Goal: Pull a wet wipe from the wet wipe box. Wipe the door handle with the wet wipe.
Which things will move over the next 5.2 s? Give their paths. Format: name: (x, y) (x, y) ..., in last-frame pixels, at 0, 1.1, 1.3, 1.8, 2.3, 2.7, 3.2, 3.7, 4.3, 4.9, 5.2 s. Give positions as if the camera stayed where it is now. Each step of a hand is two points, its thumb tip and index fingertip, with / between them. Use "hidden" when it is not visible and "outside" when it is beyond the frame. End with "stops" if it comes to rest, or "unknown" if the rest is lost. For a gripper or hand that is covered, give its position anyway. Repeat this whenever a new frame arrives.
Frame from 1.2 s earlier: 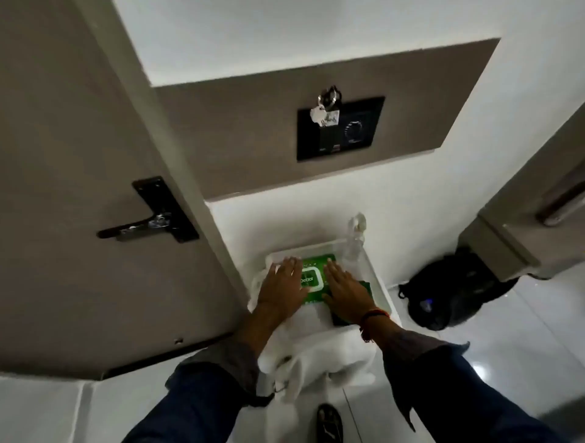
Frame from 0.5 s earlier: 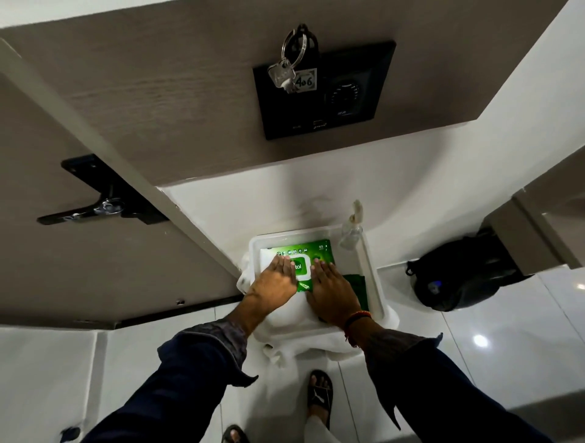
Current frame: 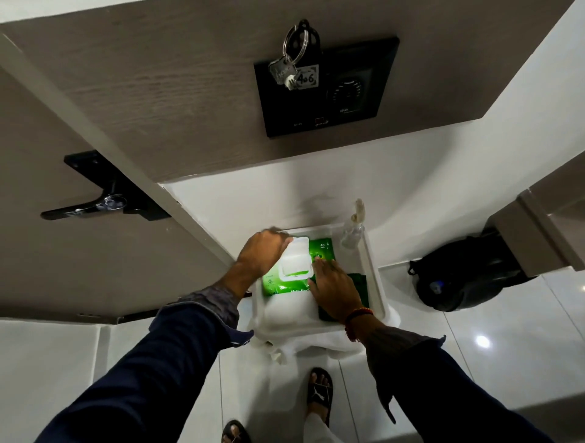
white wet wipe: hidden (303, 302) (296, 287) (171, 253) (43, 262) (71, 272) (65, 224) (68, 222) (61, 218) (109, 211) (83, 219)
left hand: (291, 234)/(285, 238) (280, 275)/(289, 270) (279, 288)/(294, 267) (149, 248)/(149, 239) (22, 257)/(37, 254) (33, 276)/(30, 284) (39, 233)/(28, 211) (123, 233)/(77, 213) (87, 207)/(69, 216) (120, 203)/(106, 209) (88, 189)/(76, 215)
right hand: (318, 288)/(324, 269) (317, 295)/(315, 293) (308, 288)/(307, 292) (196, 249)/(186, 254) (61, 257)/(63, 265) (105, 244)/(106, 257) (81, 206)/(85, 213) (83, 174)/(42, 114) (92, 109)/(36, 20) (88, 111)/(30, 23) (89, 114)/(30, 32)

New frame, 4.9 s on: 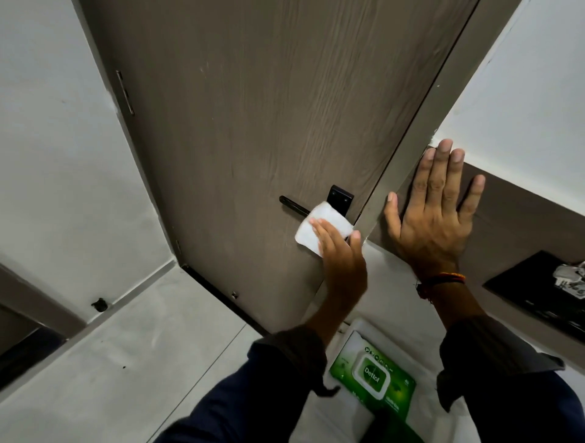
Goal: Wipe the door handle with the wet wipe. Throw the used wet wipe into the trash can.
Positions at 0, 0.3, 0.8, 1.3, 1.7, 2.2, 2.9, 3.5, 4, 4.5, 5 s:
white wet wipe: (324, 229) (308, 222) (300, 214) (301, 214) (305, 210) (314, 211) (313, 215) (297, 209) (304, 227) (349, 314) (377, 363)
left hand: (338, 233)/(319, 225) (332, 212)/(303, 215) (323, 216)/(315, 205) (332, 225)/(311, 206) (309, 246)/(314, 214) (295, 238)/(322, 221) (308, 247)/(325, 213) (284, 237)/(309, 207) (287, 216)/(309, 190) (345, 298)/(360, 282) (380, 347)/(386, 340)
right hand: (400, 190)/(442, 153) (397, 191)/(437, 156) (398, 192)/(438, 157) (397, 192)/(435, 156) (398, 191)/(438, 156) (396, 190)/(433, 157) (393, 188)/(441, 156) (341, 235)/(366, 227) (309, 241)/(314, 230) (360, 314)/(357, 289) (393, 374)/(399, 362)

